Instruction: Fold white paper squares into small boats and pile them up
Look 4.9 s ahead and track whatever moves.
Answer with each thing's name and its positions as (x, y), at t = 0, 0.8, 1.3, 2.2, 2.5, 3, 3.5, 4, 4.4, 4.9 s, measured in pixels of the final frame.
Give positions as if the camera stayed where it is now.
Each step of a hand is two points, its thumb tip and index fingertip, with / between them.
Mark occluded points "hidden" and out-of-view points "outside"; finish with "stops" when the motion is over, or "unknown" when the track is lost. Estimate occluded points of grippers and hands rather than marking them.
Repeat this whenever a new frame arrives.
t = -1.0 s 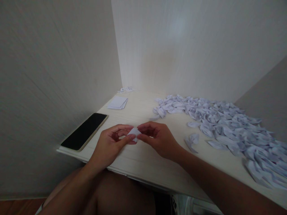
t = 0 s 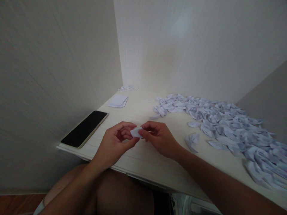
folded white paper boat: (136, 132) (136, 131) (136, 131) (138, 133) (139, 131) (134, 135) (133, 139) (134, 135) (137, 136) (138, 136)
left hand: (141, 138)/(137, 127) (133, 131)/(126, 124) (134, 129)/(130, 121) (139, 136)/(134, 130) (136, 136)/(136, 129) (129, 143)/(132, 136) (129, 146)/(132, 143) (131, 140)/(135, 139) (137, 134)/(134, 134) (137, 134)/(133, 133)
right hand: (138, 131)/(139, 133) (137, 135)/(139, 137) (136, 133)/(139, 138) (139, 129)/(142, 137) (140, 128)/(140, 133) (138, 138)/(136, 132) (137, 142)/(135, 138) (136, 138)/(136, 139) (137, 134)/(141, 134) (138, 132)/(142, 130)

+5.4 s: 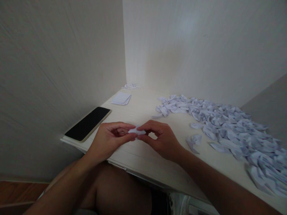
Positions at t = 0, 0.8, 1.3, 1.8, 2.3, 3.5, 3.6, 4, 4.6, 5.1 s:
folded white paper boat: (137, 131) (138, 131) (137, 130) (138, 131) (138, 132) (140, 127) (140, 128) (140, 126) (140, 128) (140, 129)
left hand: (137, 135)/(136, 127) (137, 132)/(139, 129) (138, 129)/(137, 125) (139, 132)/(138, 126) (140, 132)/(140, 130) (136, 126)/(137, 122) (137, 126)/(138, 123) (136, 124)/(136, 124) (136, 127)/(137, 124) (136, 129)/(137, 125)
right hand: (138, 136)/(136, 132) (140, 131)/(138, 131) (139, 130)/(138, 129) (139, 135)/(137, 130) (140, 132)/(138, 134) (144, 128)/(143, 127) (144, 129)/(143, 127) (145, 127)/(143, 125) (145, 128)/(145, 122) (145, 130)/(144, 127)

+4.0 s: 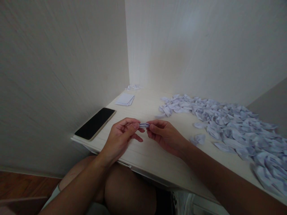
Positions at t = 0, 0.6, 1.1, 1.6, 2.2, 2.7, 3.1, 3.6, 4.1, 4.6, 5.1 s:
folded white paper boat: (144, 125) (144, 127) (145, 128) (144, 131) (144, 130) (144, 130) (144, 129) (145, 128) (142, 129) (141, 129) (140, 130)
left hand: (140, 124)/(140, 123) (140, 126)/(142, 124) (140, 129)/(141, 125) (142, 136)/(143, 127) (144, 131)/(142, 128) (144, 131)/(142, 126) (145, 128)/(142, 123) (147, 131)/(143, 122) (144, 131)/(142, 124) (147, 129)/(144, 124) (142, 133)/(139, 127)
right hand: (149, 126)/(146, 125) (149, 127)/(149, 122) (148, 130)/(148, 127) (148, 131)/(146, 128) (145, 131)/(143, 129) (147, 129)/(145, 127) (147, 130)/(143, 127) (149, 130)/(145, 126) (146, 133)/(141, 130) (146, 133)/(139, 126) (144, 134)/(144, 126)

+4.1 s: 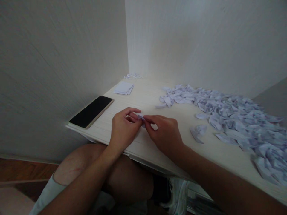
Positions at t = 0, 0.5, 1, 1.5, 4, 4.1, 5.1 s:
folded white paper boat: (141, 118) (140, 117) (138, 118) (134, 118) (163, 111) stops
smartphone in a pale case: (92, 111) (92, 111) (92, 111) (92, 111) (107, 110) (109, 107) (129, 97)
left hand: (143, 120)/(141, 112) (146, 117)/(143, 112) (141, 121)/(138, 115) (138, 120)/(134, 113) (114, 116)/(103, 97) (115, 116)/(104, 96) (120, 88)/(136, 91)
right hand: (145, 122)/(140, 119) (145, 122)/(138, 115) (143, 122)/(143, 115) (142, 123)/(142, 124) (160, 111)/(155, 106) stops

